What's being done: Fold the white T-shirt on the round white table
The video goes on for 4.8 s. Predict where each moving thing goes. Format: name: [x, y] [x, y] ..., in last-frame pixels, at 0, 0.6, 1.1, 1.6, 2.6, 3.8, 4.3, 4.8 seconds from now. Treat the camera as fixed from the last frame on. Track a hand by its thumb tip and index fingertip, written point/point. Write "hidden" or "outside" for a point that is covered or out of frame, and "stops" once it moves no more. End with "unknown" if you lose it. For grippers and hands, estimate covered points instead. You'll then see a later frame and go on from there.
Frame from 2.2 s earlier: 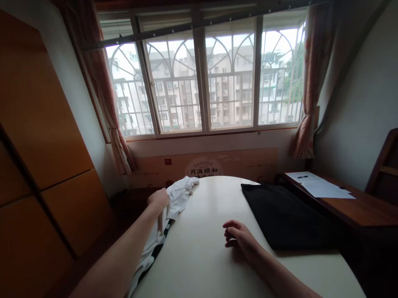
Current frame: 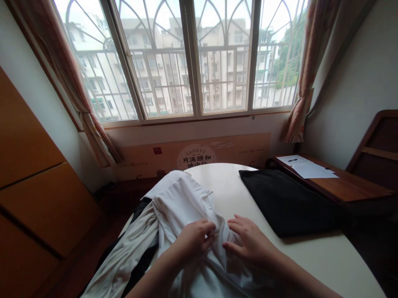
white T-shirt: [202, 244] [210, 241] [204, 259] [206, 255] [218, 258] hidden hidden [236, 282]
left hand: [211, 239]/[213, 240] [193, 215]/[198, 198] [196, 188]/[206, 181] [203, 212]/[211, 208] [190, 195]/[186, 195] unknown
right hand: [224, 246]/[222, 232] [241, 226]/[229, 221] [251, 253]/[237, 253] [246, 270]/[236, 256] [253, 202]/[256, 209] unknown

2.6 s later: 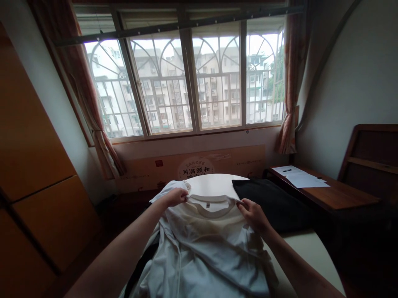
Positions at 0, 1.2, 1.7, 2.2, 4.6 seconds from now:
white T-shirt: [208, 252] hidden outside [214, 252] [216, 287]

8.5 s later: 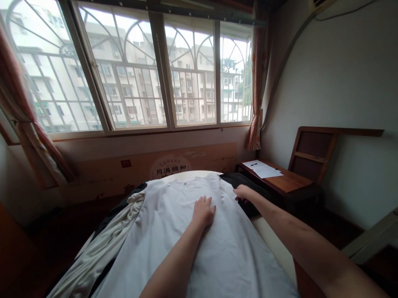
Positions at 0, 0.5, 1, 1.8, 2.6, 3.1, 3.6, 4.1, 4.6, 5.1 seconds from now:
white T-shirt: [193, 232] [190, 219] stops
right hand: [230, 190]/[235, 191] [230, 187]/[230, 186] [238, 171]/[239, 169] [248, 174]/[249, 165] [255, 191]/[253, 193] [254, 191]/[253, 192] [252, 189]/[249, 189] [241, 187]/[239, 189] [244, 181]/[248, 175] [239, 170]/[237, 168]

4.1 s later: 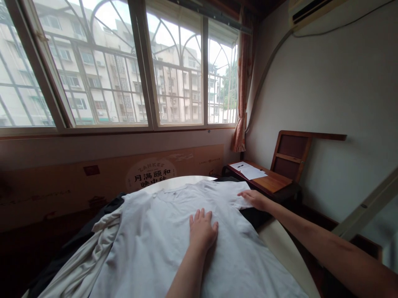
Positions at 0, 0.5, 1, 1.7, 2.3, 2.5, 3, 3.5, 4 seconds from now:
white T-shirt: [185, 238] [185, 239] [184, 240] [185, 241] [186, 241] [186, 241] [188, 241] [184, 242] [186, 248]
left hand: [216, 223]/[211, 213] [216, 223]/[211, 213] [216, 223]/[211, 213] [215, 223]/[210, 214] [208, 220]/[213, 210] [207, 219]/[212, 217] [219, 223]/[223, 225] [203, 222]/[201, 211] [198, 218]/[195, 208]
right hand: [241, 194]/[238, 197] [241, 187]/[244, 180] [237, 176]/[234, 173] [226, 181]/[222, 178] [220, 192]/[218, 184] [217, 206]/[213, 196] [205, 197]/[204, 187] [205, 202]/[203, 189] [202, 214]/[199, 205]

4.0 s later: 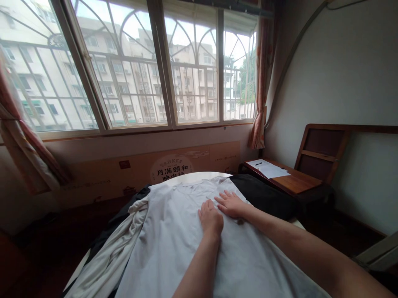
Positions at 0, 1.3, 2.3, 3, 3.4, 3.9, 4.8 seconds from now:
white T-shirt: [202, 235] [198, 246] [199, 240] [198, 242] [202, 241] [201, 241] [197, 241]
left hand: [213, 210]/[211, 200] [149, 187]/[149, 183] [170, 192]/[170, 191] [176, 212]/[177, 206] [167, 196]/[166, 198] [138, 174]/[140, 175] unknown
right hand: [217, 207]/[214, 198] [225, 188]/[218, 186] [203, 191]/[195, 193] [202, 198]/[195, 201] [203, 198]/[194, 200] [200, 199]/[192, 201] [198, 201]/[191, 203]

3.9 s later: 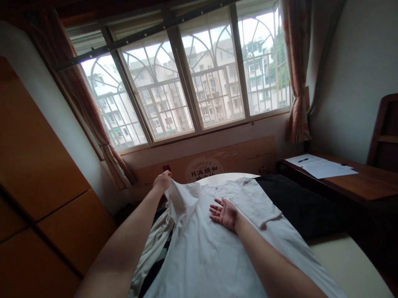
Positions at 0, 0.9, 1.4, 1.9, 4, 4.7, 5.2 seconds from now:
white T-shirt: [224, 237] [220, 237] [218, 237] [217, 236] [229, 229] [228, 227] [226, 225]
right hand: [222, 198]/[215, 200] [219, 200]/[214, 201] [219, 200]/[213, 201] [195, 198]/[193, 198] [206, 182]/[205, 181] [188, 206]/[186, 205] [197, 192]/[193, 191]

